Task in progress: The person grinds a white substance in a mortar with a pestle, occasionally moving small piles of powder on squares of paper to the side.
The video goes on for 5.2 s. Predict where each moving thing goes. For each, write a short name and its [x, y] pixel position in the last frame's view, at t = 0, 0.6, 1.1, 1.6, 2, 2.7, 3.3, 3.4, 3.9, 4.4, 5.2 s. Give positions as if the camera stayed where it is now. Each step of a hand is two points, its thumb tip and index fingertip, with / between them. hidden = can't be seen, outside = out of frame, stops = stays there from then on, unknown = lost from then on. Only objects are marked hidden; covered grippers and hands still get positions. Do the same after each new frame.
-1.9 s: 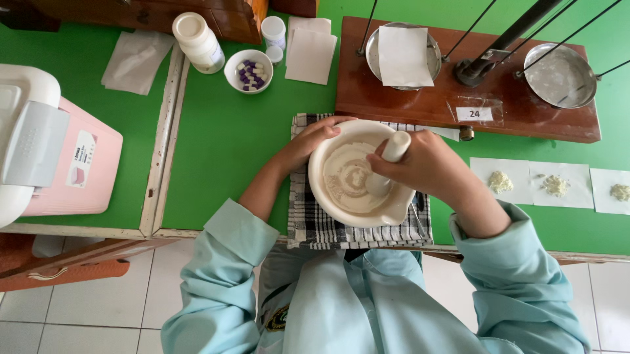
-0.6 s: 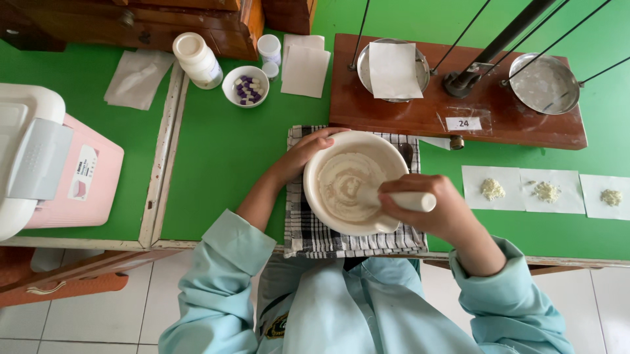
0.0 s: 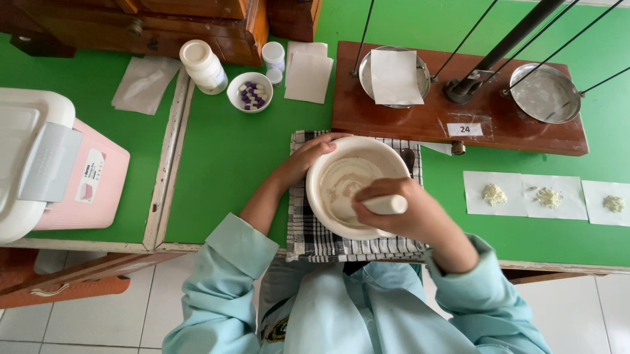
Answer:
white ceramic pestle: [372, 206] [365, 202] [361, 182] [392, 182] [336, 202] [372, 209] [374, 213] [375, 213] [373, 214] [376, 213] [335, 209]
left hand: [335, 144]/[351, 134] [334, 144]/[350, 134] [336, 143]/[351, 133] [336, 143]/[352, 132] [335, 143]/[353, 133] [335, 143]/[352, 133] [336, 144]/[353, 133] [336, 144]/[353, 134] [334, 145]/[351, 134] [334, 144]/[350, 132] [311, 192]/[306, 168]
right hand: [354, 212]/[352, 202] [343, 206]/[342, 195] [347, 184]/[345, 174] [375, 182]/[380, 172] [324, 207]/[330, 195] [368, 237]/[370, 212] [369, 236]/[376, 214] [369, 236]/[377, 215] [370, 234]/[377, 215] [371, 241]/[379, 213] [416, 135]/[381, 132]

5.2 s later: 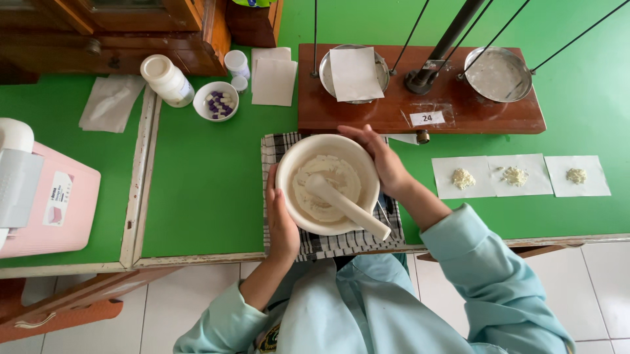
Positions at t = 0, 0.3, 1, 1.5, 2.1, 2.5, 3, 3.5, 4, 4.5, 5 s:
paper square with a heap of powder: [463, 178] [463, 178] [463, 178] [463, 178] [461, 178] [445, 176] [421, 173] stops
paper square with scattered powder: [518, 175] [518, 175] [518, 175] [518, 175] [518, 175] [518, 175] [518, 175] [503, 171] [479, 168] stops
paper square with a small powder pile: [576, 176] [576, 176] [576, 176] [576, 176] [576, 176] [576, 176] [576, 176] [576, 176] [576, 176] [575, 174] [543, 160]
left hand: [275, 191]/[269, 169] [267, 184]/[271, 160] [316, 126]/[342, 139] [323, 130]/[348, 141] [297, 161]/[310, 138] stops
right hand: [371, 127]/[340, 127] [373, 130]/[345, 130] [374, 226]/[379, 194] [368, 234]/[383, 201] [452, 203]/[450, 193] [429, 203]/[426, 199] [440, 200]/[437, 185] [495, 194]/[492, 187] [476, 194]/[475, 184] [552, 192]/[555, 187] [519, 180]/[521, 174]

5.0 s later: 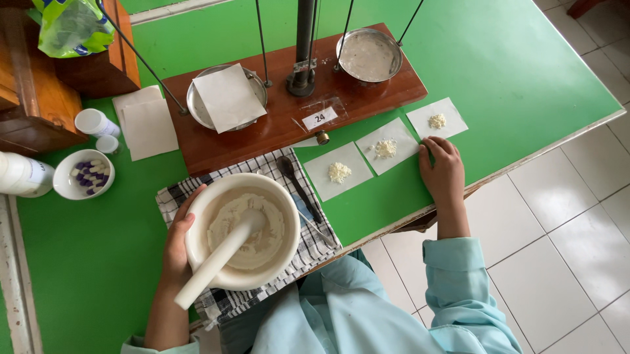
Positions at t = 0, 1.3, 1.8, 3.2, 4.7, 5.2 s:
white ceramic pestle: [220, 258] [220, 258] [218, 257] [257, 233] [251, 205] [251, 193]
paper square with a small powder pile: [437, 121] [426, 135] stops
left hand: [191, 214]/[202, 184] [199, 213]/[207, 185] [172, 189]/[202, 170] [195, 199]/[218, 174] stops
right hand: [423, 148]/[423, 141] [391, 162]/[405, 165] [178, 313]/[169, 287] [219, 248]/[229, 239] [214, 221]/[229, 212] [212, 205]/[237, 192]

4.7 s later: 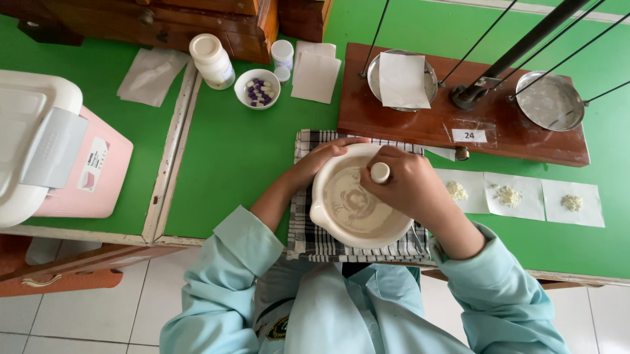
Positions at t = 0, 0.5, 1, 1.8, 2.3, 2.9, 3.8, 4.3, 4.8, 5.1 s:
white ceramic pestle: [380, 179] [382, 170] [393, 198] [370, 204] [364, 196] [383, 209] [373, 192] [406, 224] [383, 171] [361, 172]
right hand: [362, 174]/[374, 174] [363, 161]/[384, 161] [375, 198]/[386, 198] [351, 198]/[354, 202] [343, 190]/[352, 193] [362, 207]/[367, 212] [354, 186]/[358, 181] [395, 230]/[388, 222] [377, 171]/[378, 167] [354, 164]/[351, 163]

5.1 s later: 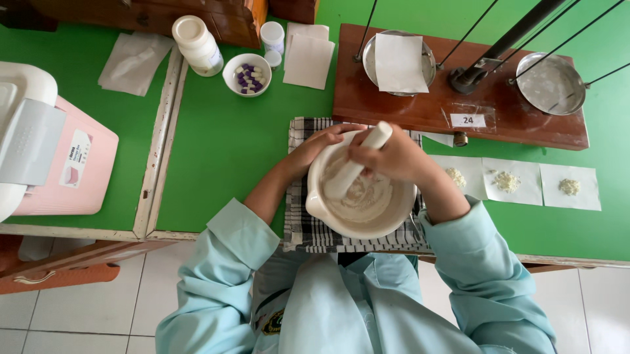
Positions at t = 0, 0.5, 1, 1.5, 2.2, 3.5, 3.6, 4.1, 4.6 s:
white ceramic pestle: [358, 161] [379, 178] [387, 206] [363, 191] [387, 225] [401, 214] [394, 198] [389, 221] [364, 191]
right hand: [351, 153]/[348, 152] [362, 174]/[370, 171] [372, 199]/[374, 205] [348, 185]/[354, 186] [375, 232]/[374, 229] [391, 225]/[388, 220] [384, 211]/[380, 204] [383, 239]/[378, 235] [352, 199]/[350, 192]

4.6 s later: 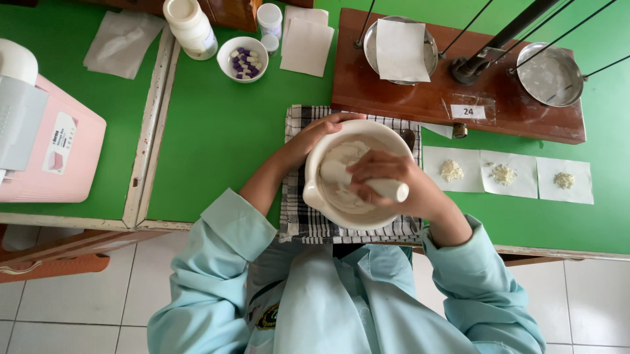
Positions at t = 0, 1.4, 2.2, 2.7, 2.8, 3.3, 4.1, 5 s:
white ceramic pestle: [365, 182] [366, 132] [375, 170] [396, 161] [380, 159] [396, 164] [378, 167] [332, 194]
right hand: [353, 190]/[350, 183] [356, 116]/[367, 129] [357, 176]/[356, 172] [381, 169]/[380, 161] [365, 168]/[364, 159] [381, 175]/[379, 166] [368, 179]/[365, 171] [304, 230]/[312, 192]

